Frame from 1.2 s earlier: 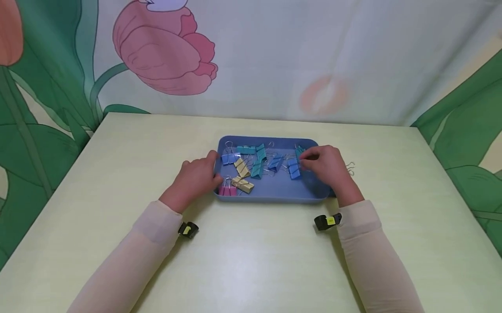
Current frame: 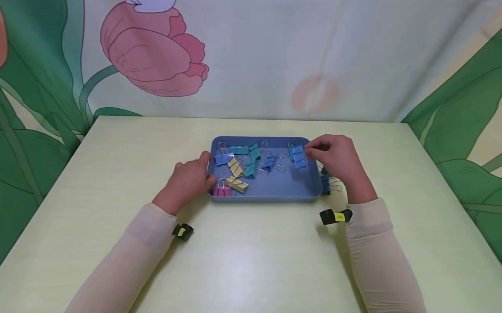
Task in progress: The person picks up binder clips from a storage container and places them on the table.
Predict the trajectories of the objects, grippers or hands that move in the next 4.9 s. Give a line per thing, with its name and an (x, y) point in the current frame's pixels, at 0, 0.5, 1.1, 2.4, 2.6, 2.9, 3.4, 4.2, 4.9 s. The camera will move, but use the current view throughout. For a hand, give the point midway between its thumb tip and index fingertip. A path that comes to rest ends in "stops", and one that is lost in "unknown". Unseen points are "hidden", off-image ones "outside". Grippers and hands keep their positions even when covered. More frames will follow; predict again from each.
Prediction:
blue binder clip: (299, 156) (313, 149) (335, 145) (350, 170) (350, 176) (349, 179) (342, 184) stops
right hand: (295, 151) (308, 144) (330, 141) (342, 160) (340, 165) (338, 168) (334, 172) (332, 173) (331, 168)

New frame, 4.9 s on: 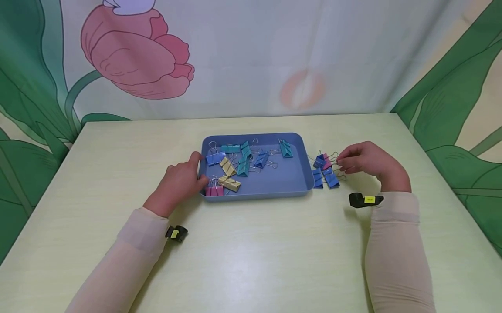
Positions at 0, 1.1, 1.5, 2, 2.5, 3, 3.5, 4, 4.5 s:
teal binder clip: (285, 150) (285, 150) (285, 150) (285, 150) (285, 150) (285, 150) (285, 148) (287, 154) (288, 164)
right hand: (323, 162) (323, 135) (312, 136) (298, 136) (284, 136) (274, 144) (270, 147) (272, 149) (273, 153)

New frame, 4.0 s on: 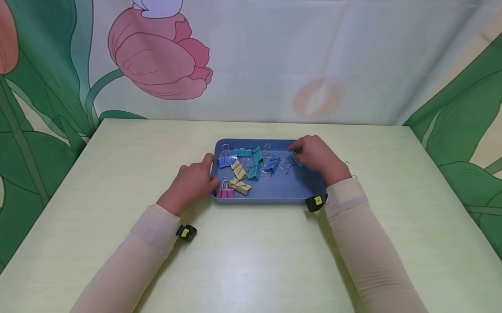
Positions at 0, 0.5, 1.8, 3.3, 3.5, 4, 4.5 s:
teal binder clip: (298, 160) (299, 171) (298, 160) (334, 144) (341, 144) (351, 147) (357, 152)
right hand: (283, 154) (284, 159) (290, 153) (330, 139) (337, 140) (346, 141) (351, 144)

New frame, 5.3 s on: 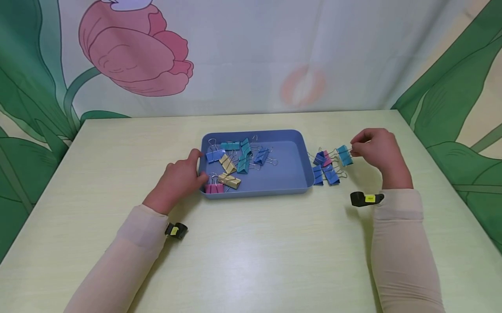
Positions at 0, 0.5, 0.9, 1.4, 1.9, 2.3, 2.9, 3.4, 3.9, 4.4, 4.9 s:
teal binder clip: (344, 156) (341, 163) stops
right hand: (336, 146) (332, 153) (332, 154) (332, 154) (335, 151) (333, 143) (313, 138) (298, 134) (281, 137) (272, 138) (266, 143)

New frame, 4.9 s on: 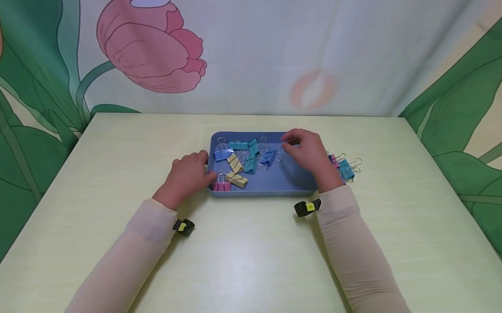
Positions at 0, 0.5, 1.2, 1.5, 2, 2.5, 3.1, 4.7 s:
blue binder clip: (268, 157) (268, 157) (269, 156) (268, 155) (274, 151) (290, 138) (310, 133) (317, 151)
right hand: (274, 144) (268, 149) (267, 152) (268, 151) (273, 146) (290, 135) (307, 128) (310, 141)

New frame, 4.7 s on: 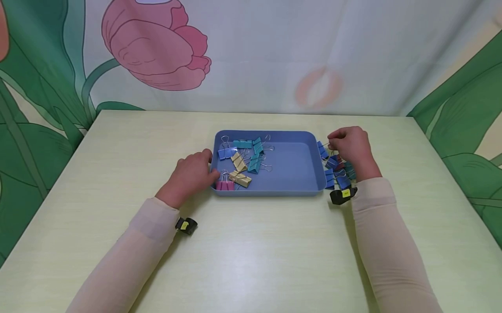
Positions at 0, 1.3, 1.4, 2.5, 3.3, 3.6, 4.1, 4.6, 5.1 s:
right hand: (315, 141) (315, 143) (316, 142) (308, 132) (288, 134) (280, 139) (268, 145) (259, 151) (254, 156)

